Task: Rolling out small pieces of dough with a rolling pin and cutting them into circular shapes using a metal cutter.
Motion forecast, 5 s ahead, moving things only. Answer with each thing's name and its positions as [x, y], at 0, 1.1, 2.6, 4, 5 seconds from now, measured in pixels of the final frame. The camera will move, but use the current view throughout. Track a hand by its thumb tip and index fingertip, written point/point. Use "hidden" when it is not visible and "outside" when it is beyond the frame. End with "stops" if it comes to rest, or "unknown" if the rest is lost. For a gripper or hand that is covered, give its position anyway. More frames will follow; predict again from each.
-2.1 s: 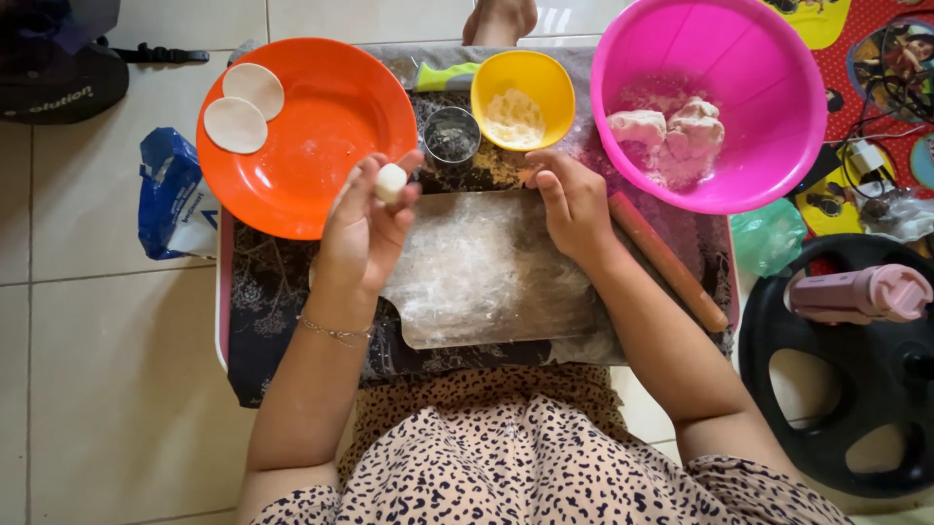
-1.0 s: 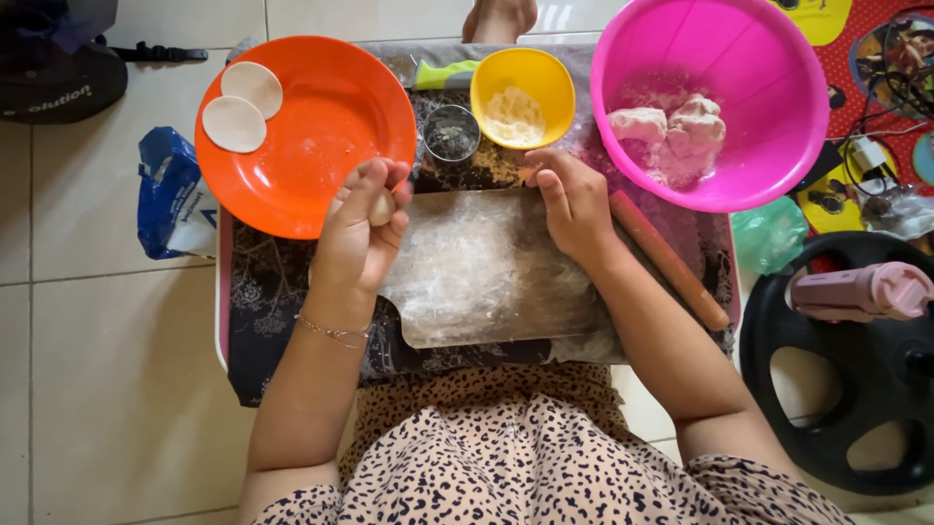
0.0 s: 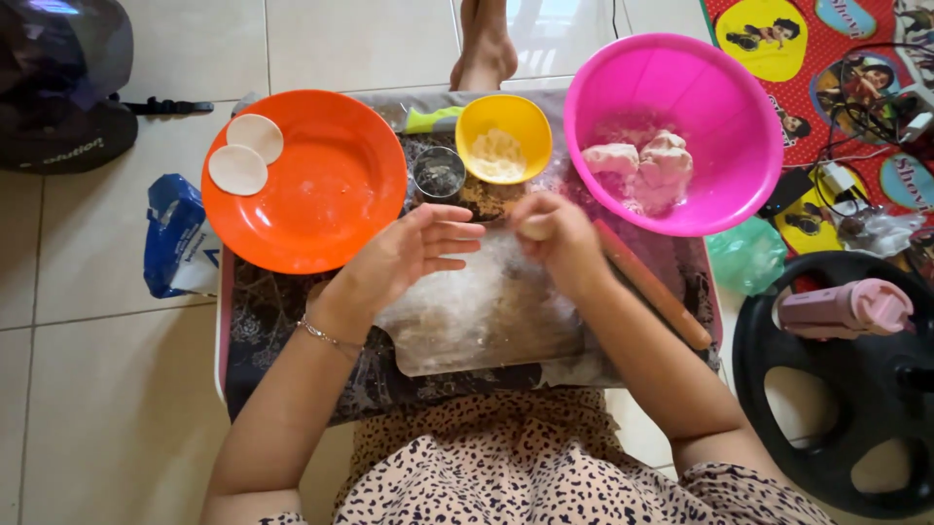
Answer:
small piece of white dough: [536, 227] hidden [528, 224] [548, 224] [479, 265]
left hand: [423, 204]/[467, 211] [424, 208]/[456, 214] [423, 211]/[452, 216] [424, 213]/[448, 217] [476, 257]/[486, 250]
right hand: [527, 220]/[514, 217] [587, 158]/[567, 228] [538, 182]/[518, 200] [566, 174]/[542, 241] [462, 290]/[454, 231]

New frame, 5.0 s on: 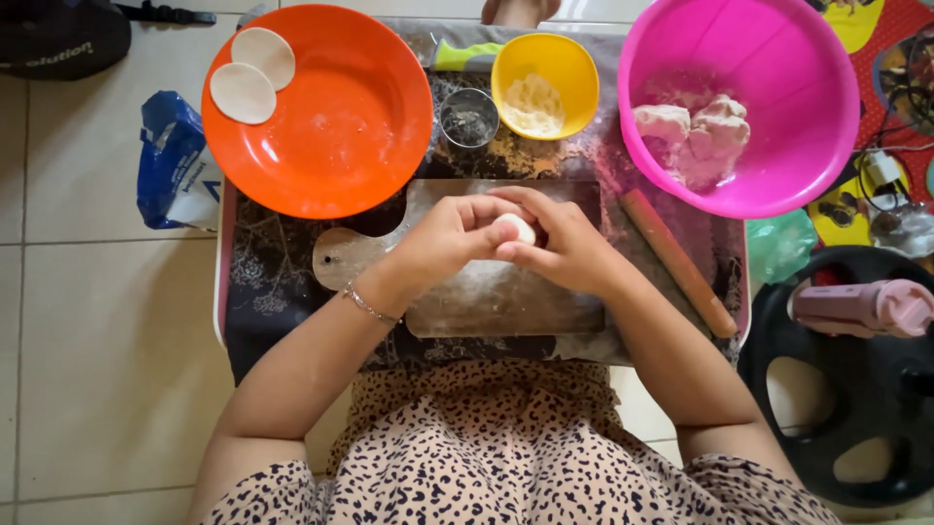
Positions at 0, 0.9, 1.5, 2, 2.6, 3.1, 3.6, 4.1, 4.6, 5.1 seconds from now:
small piece of white dough: [514, 232] [491, 214] [498, 218] [453, 164] [434, 146] [437, 151] [435, 152] [433, 153] stops
left hand: [511, 223]/[521, 216] [487, 197]/[502, 191] [496, 219]/[490, 182] [448, 168]/[447, 139] [431, 147]/[429, 121] [435, 153]/[432, 125] stops
right hand: [494, 258]/[490, 192] [543, 199]/[506, 190] [526, 188]/[534, 221] [528, 121]/[535, 118] [560, 218]/[549, 224] [518, 204]/[497, 207] [550, 258]/[540, 258] [487, 212]/[481, 200] [513, 263]/[505, 257] [479, 356]/[514, 271]

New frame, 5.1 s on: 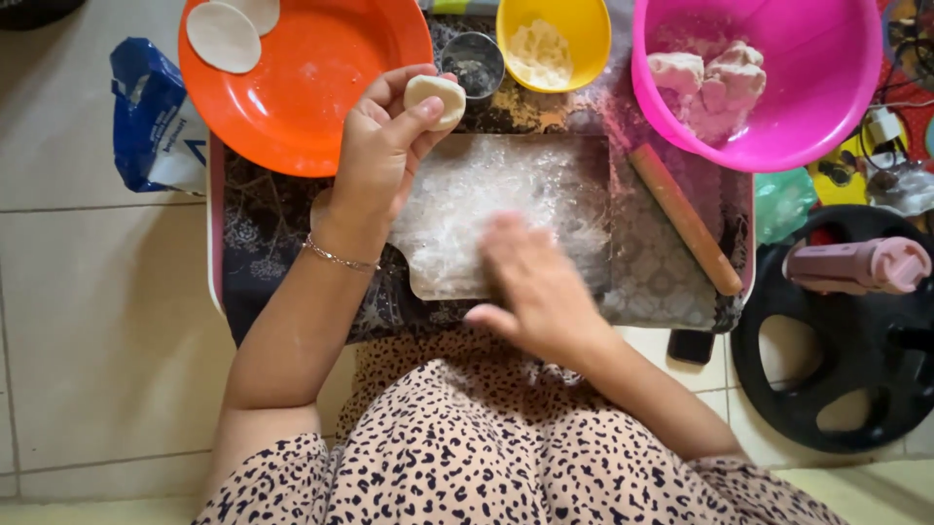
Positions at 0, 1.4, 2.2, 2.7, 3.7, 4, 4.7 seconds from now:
small piece of white dough: [435, 101] [435, 94] [474, 116] [513, 161] [526, 207] [520, 219] [525, 212]
left hand: [440, 107]/[434, 75] [431, 103]/[421, 73] [463, 134]/[452, 87] [508, 155]/[496, 121] [534, 226]/[520, 238] [531, 222]/[523, 242] [521, 197]/[524, 207]
right hand: [485, 327]/[523, 237] [409, 307]/[426, 205] [581, 127]/[573, 123] [515, 150]/[529, 187] [523, 173]/[541, 227] [519, 196]/[536, 233] [537, 180]/[560, 223]

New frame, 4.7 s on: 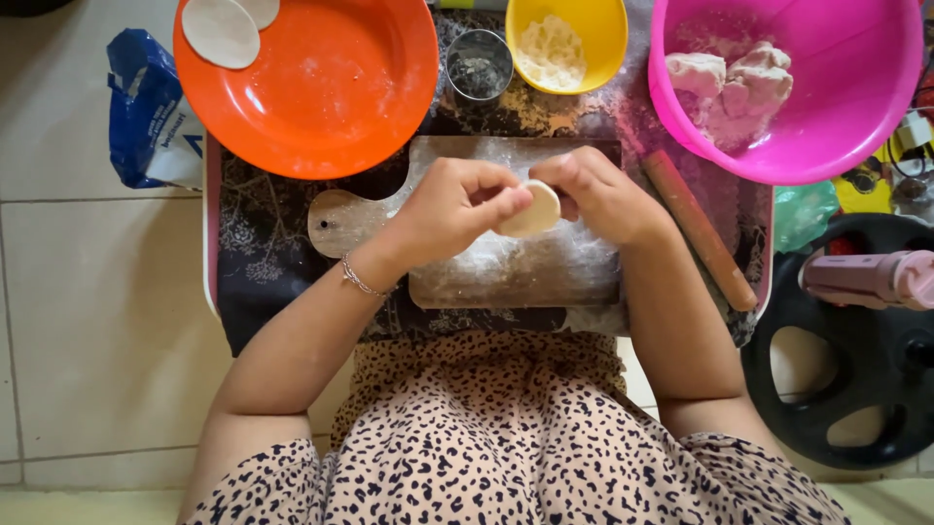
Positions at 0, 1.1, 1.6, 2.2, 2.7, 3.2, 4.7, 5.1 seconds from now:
small piece of white dough: [527, 209] [526, 197] [518, 202] [520, 203] [518, 202] [517, 187] [513, 189] [493, 174]
left hand: [523, 194]/[525, 204] [505, 202]/[513, 208] [515, 204]/[519, 191] [510, 191]/[515, 172] [510, 187]/[516, 170] [511, 188]/[509, 144] [495, 176]/[499, 169] [484, 161]/[487, 153]
right hand: [540, 176]/[563, 221] [534, 201]/[551, 236] [534, 213]/[555, 235] [522, 204]/[552, 217] [519, 193]/[543, 214] [527, 166]/[531, 196] [521, 208]/[521, 230] [607, 188]/[588, 195]

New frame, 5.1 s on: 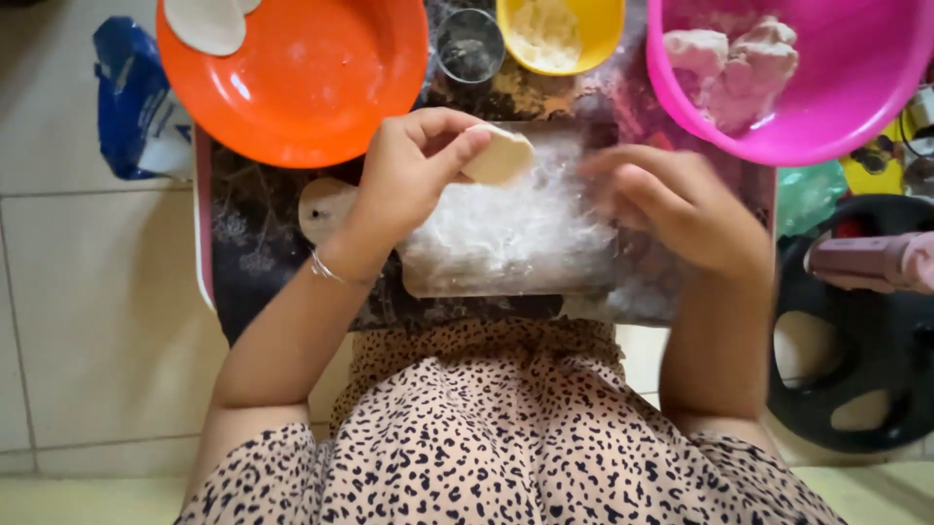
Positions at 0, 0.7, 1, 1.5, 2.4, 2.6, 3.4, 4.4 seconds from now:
small piece of white dough: [496, 155] [441, 142] [455, 198] [446, 194] stops
wooden rolling pin: [708, 213] [708, 212] [712, 215] [452, 204] [450, 193] [453, 195] [453, 206] [455, 220]
left hand: [487, 140]/[491, 131] [453, 168]/[452, 154] [487, 267]/[464, 203] [393, 225]/[404, 204] [422, 151]/[377, 78] [420, 145]/[376, 73] [433, 174]/[388, 103] [441, 208]/[404, 139]
right hand: [616, 170]/[595, 178] [698, 233]/[721, 208] [709, 240]/[727, 208] [504, 220]/[496, 189] [494, 147]/[509, 90] [496, 142]/[512, 87] [496, 164]/[516, 104] [498, 191]/[518, 128]

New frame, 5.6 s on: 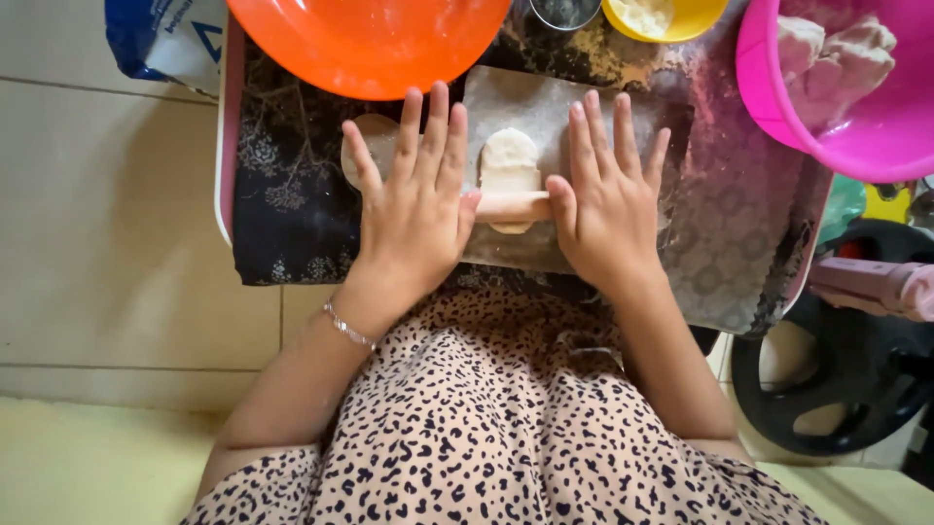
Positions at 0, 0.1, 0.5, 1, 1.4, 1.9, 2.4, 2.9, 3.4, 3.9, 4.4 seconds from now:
wooden rolling pin: [508, 207] [507, 218] [508, 213] [510, 212] [511, 237] [508, 264] [509, 199] [503, 186] [501, 182] [501, 185] [505, 197]
left hand: [481, 189]/[459, 109] [483, 206]/[465, 130] [482, 200]/[461, 119] [484, 205]/[469, 123] [487, 252]/[494, 182] [460, 276]/[471, 233] [470, 198]/[469, 168] [484, 105]/[428, 22] [485, 102]/[432, 16] [489, 114]/[436, 23] [499, 138]/[443, 44]
right hand: [551, 179]/[577, 112] [549, 201]/[578, 133] [552, 192]/[578, 124] [551, 193]/[579, 123] [544, 246]/[577, 178] [551, 276]/[556, 238] [563, 205]/[576, 149] [552, 134]/[580, 69] [552, 125]/[581, 63] [547, 126]/[573, 64] [549, 148]/[574, 86]

